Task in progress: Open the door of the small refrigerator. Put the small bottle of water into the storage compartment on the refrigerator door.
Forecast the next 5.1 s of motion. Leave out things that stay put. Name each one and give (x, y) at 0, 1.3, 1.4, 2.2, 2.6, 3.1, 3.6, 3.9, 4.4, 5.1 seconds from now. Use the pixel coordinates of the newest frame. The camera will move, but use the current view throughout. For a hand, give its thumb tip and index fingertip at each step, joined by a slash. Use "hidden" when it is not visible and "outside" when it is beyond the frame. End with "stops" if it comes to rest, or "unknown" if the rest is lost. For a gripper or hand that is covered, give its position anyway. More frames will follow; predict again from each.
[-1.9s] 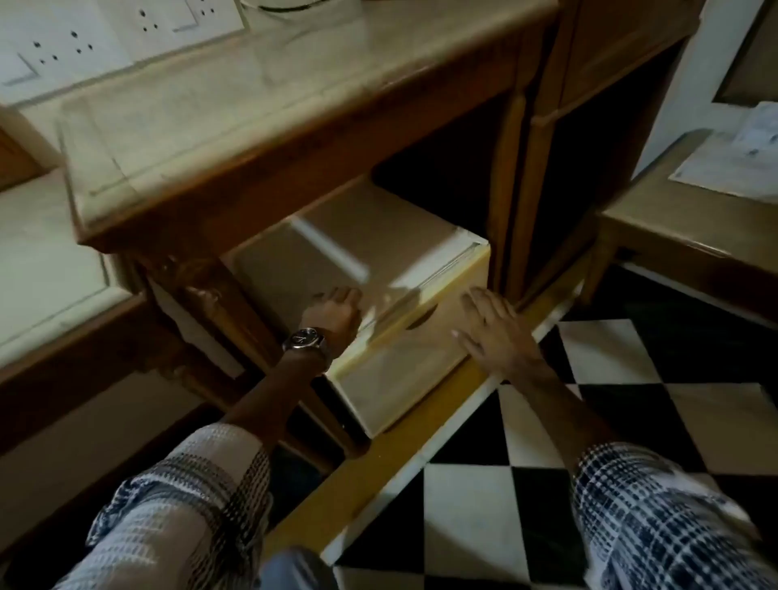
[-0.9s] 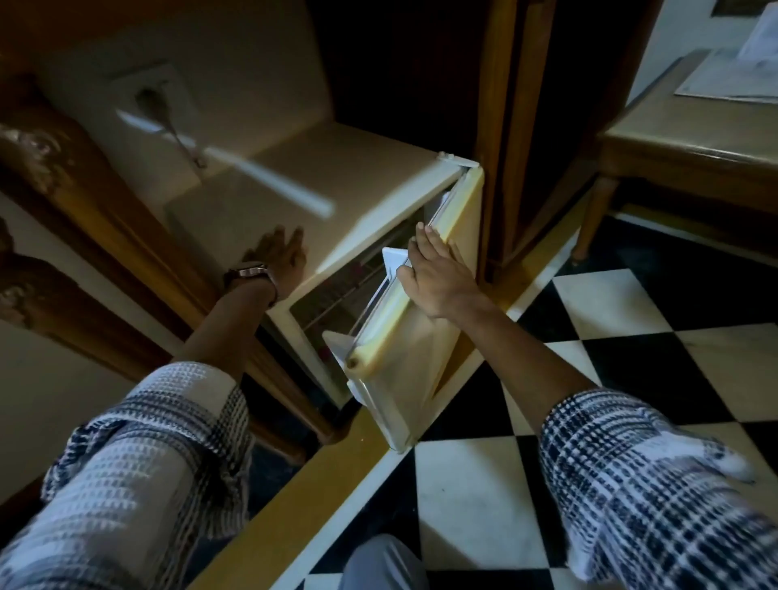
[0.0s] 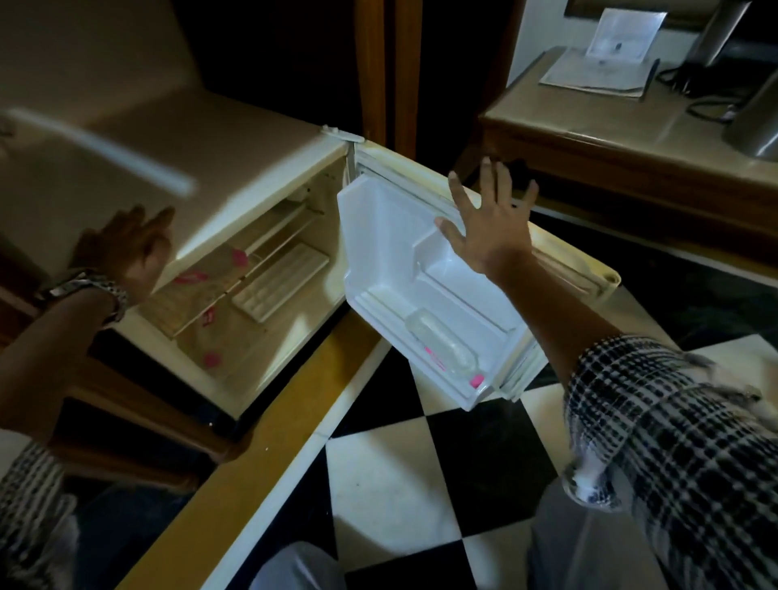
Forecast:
small water bottle with pink cap: (442, 344) (377, 290) (370, 281) (369, 268) (374, 271) stops
small water bottle with pink cap: (204, 273) (204, 273) (204, 273) (204, 273) (204, 273) (210, 270) (281, 274) (328, 276) (401, 282) (398, 281)
right hand: (435, 222)/(446, 179) (374, 282)/(374, 261) (366, 267)/(369, 245) (350, 261)/(376, 234) (348, 263)/(378, 233) (171, 275)/(177, 253) (226, 288)/(229, 266) (331, 279)/(328, 247) (392, 280)/(404, 252) (387, 284)/(405, 250)

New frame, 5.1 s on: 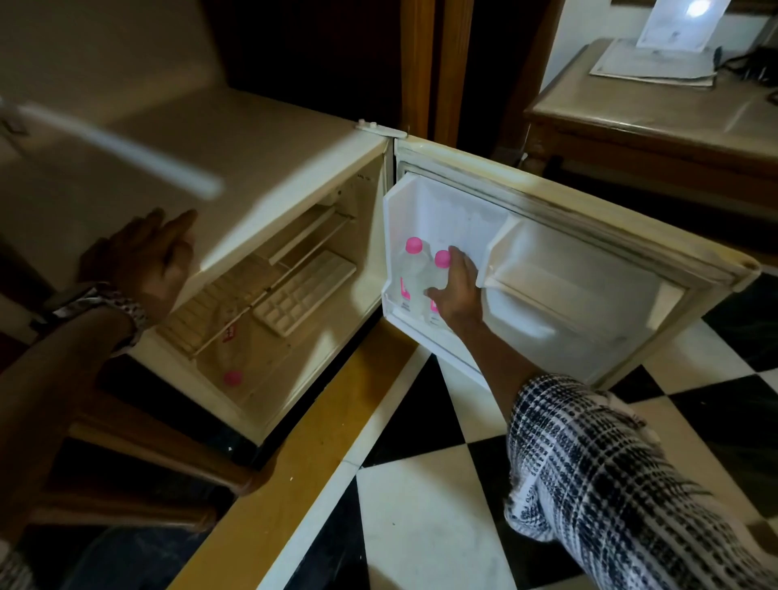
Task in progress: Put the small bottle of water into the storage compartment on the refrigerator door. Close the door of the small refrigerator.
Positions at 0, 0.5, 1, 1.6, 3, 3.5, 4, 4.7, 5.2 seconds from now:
small refrigerator door: (547, 274) (547, 274) (547, 274) (547, 274) (547, 274) (547, 274) (539, 270) (448, 329) (337, 330)
small water bottle with pink cap: (232, 344) (232, 344) (229, 339) (263, 342) (481, 288) (485, 303) (491, 298) hidden hidden
left hand: (188, 243)/(193, 214) (198, 231)/(186, 201) (220, 225)/(208, 193) (225, 226)/(208, 197) (214, 225)/(191, 206) stops
right hand: (429, 296)/(450, 258) (302, 330)/(297, 308) (226, 386)/(224, 375) (282, 356)/(291, 336) (472, 236)/(462, 230) (483, 260)/(475, 256) (484, 200)/(484, 161) (399, 213)/(421, 184) (316, 200)/(324, 175)

